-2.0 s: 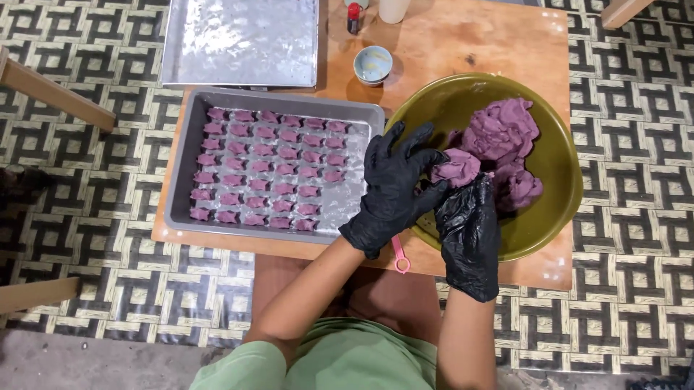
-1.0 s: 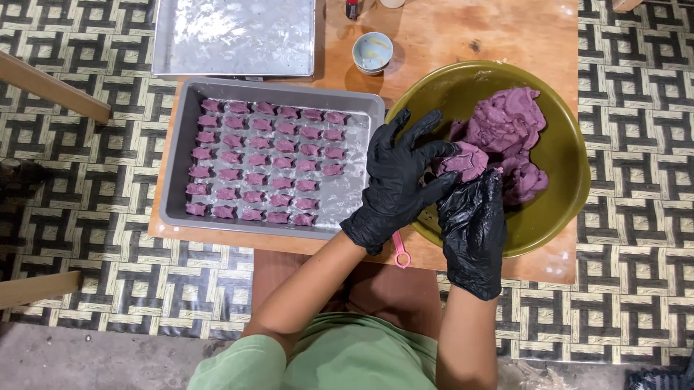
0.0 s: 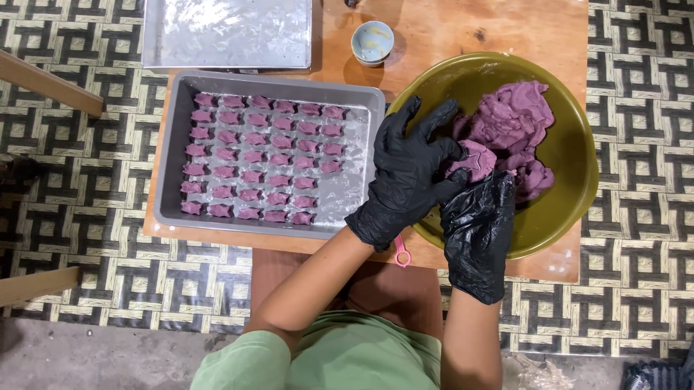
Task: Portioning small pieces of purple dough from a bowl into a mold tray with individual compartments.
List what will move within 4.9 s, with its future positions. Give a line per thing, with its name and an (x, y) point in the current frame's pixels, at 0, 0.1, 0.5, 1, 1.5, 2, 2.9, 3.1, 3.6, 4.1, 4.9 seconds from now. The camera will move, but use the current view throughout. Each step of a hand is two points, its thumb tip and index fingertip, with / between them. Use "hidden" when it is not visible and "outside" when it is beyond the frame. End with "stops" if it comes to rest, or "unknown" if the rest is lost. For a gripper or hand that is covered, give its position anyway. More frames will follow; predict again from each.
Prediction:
left hand: (469, 174)/(460, 157) (469, 175)/(462, 157) (472, 173)/(459, 159) (474, 175)/(463, 156) (472, 175)/(464, 153) (479, 183)/(474, 150) (475, 172)/(471, 142) (478, 176)/(478, 132) (475, 192)/(479, 142) (458, 183)/(465, 143) (468, 200)/(468, 134)
right hand: (505, 182)/(497, 146) (508, 183)/(496, 148) (513, 182)/(492, 148) (508, 177)/(489, 153) (504, 179)/(489, 157) (497, 177)/(491, 158) (479, 167)/(491, 155) (479, 171)/(491, 161) (484, 174)/(493, 166) (492, 175)/(499, 165) (498, 175)/(505, 159)

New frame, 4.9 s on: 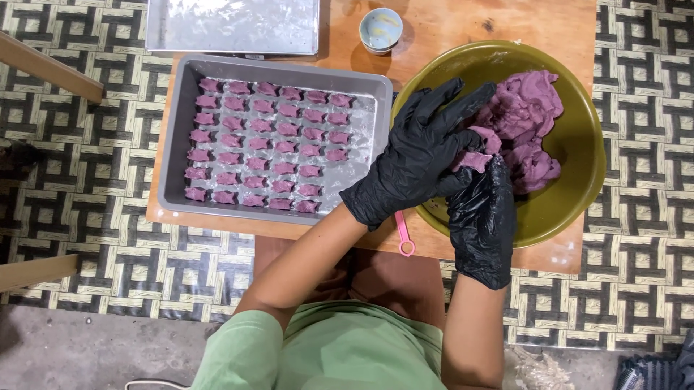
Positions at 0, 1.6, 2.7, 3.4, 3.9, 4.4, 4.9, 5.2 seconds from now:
small metal cookie cutter: (468, 153) (292, 168) (312, 172) (312, 175) (316, 174) stops
fish-shaped purple dough cutout: hidden (293, 169) (319, 173) (315, 176) (319, 175) stops
left hand: (479, 186)/(482, 120) (296, 177)/(287, 153) (318, 181)/(317, 162) (320, 181)/(320, 163) (322, 180)/(322, 163) (323, 181)/(325, 154) (321, 181)/(324, 158) (320, 181)/(325, 160)
right hand: (509, 163)/(516, 148) (531, 163)/(547, 146) (322, 183)/(329, 167) (322, 179)/(317, 170) (331, 179)/(327, 171) (333, 181)/(332, 170) stops

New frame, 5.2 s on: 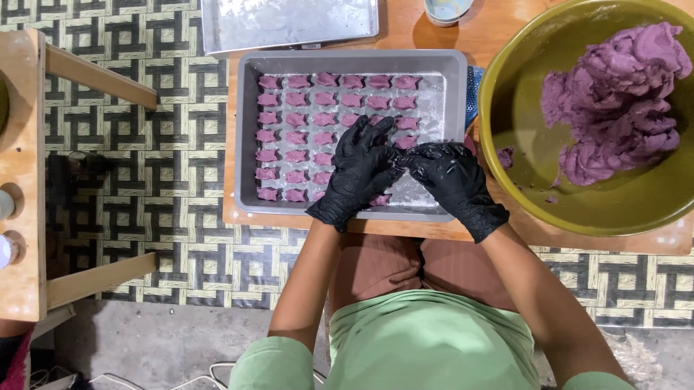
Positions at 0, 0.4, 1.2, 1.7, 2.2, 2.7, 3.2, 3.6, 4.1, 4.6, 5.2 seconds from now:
small metal cookie cutter: (396, 164) (396, 164) (397, 163) (395, 162) (394, 160) (371, 139) (368, 136) (367, 136) (364, 135) (368, 133) (372, 131)
left hand: (398, 173)/(402, 150) (394, 172)/(400, 153) (395, 172)/(400, 152) (402, 172)/(400, 136) (403, 171)/(403, 149) (376, 146)/(371, 126) (374, 143)/(366, 123) (372, 140)/(365, 121) (368, 142)/(360, 123) (371, 145)/(363, 125) (378, 140)/(365, 122)
right hand: (407, 169)/(407, 159) (410, 170)/(409, 162) (410, 173)/(410, 153) (408, 175)/(410, 153) (403, 173)/(407, 155) (408, 156)/(407, 144) (410, 170)/(406, 155) (405, 169)/(403, 151) (412, 173)/(422, 130) unknown

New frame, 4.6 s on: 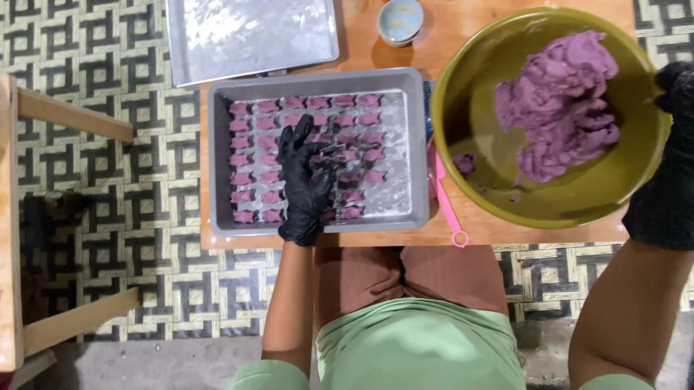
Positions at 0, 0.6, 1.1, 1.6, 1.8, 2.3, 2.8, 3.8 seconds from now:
small lump of purple dough: (464, 164) (464, 164) (466, 169) (499, 123) (500, 124) (543, 102) (593, 120) (609, 118)

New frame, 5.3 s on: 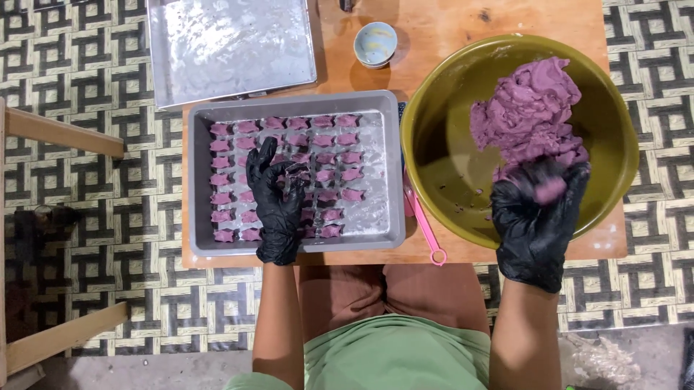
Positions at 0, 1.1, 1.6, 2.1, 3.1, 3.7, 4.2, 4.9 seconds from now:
small lump of purple dough: (549, 190) (536, 175) (523, 179) (535, 177) (525, 185) (529, 193) (485, 170) (488, 164)
left hand: (293, 175)/(294, 162) (301, 174)/(295, 162) (295, 176)/(291, 163) (298, 176)/(293, 162) (309, 178)/(297, 162) stops
right hand: (587, 167)/(574, 164) (571, 162)/(536, 141) (564, 161)/(532, 150) (576, 157)/(541, 146) (549, 164)/(523, 170) (559, 167)/(540, 193) (509, 164)/(497, 157) (513, 167)/(499, 150)

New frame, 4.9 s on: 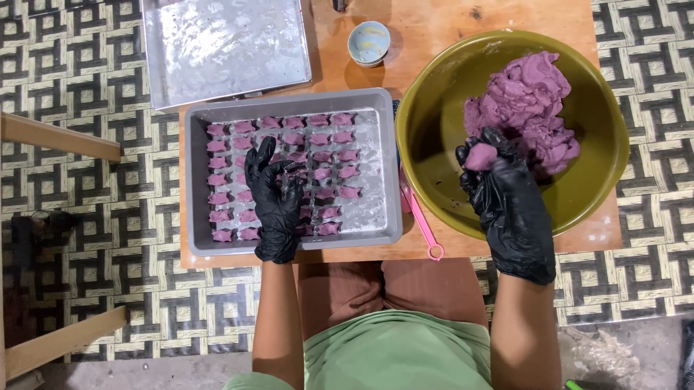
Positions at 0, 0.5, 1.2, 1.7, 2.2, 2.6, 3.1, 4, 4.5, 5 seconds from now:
small lump of purple dough: (480, 157) (496, 160) (491, 158) (498, 154) (502, 163) (496, 163) (505, 162) (498, 154) (501, 161) (499, 148)
right hand: (505, 159)/(491, 143) (500, 167)/(509, 150) (498, 165)/(502, 152) (497, 162)/(508, 145) (500, 167)/(514, 150) (509, 160)/(516, 149) (494, 168)/(512, 151) (490, 166)/(512, 142) (513, 163)/(523, 156) (513, 161)/(520, 142)

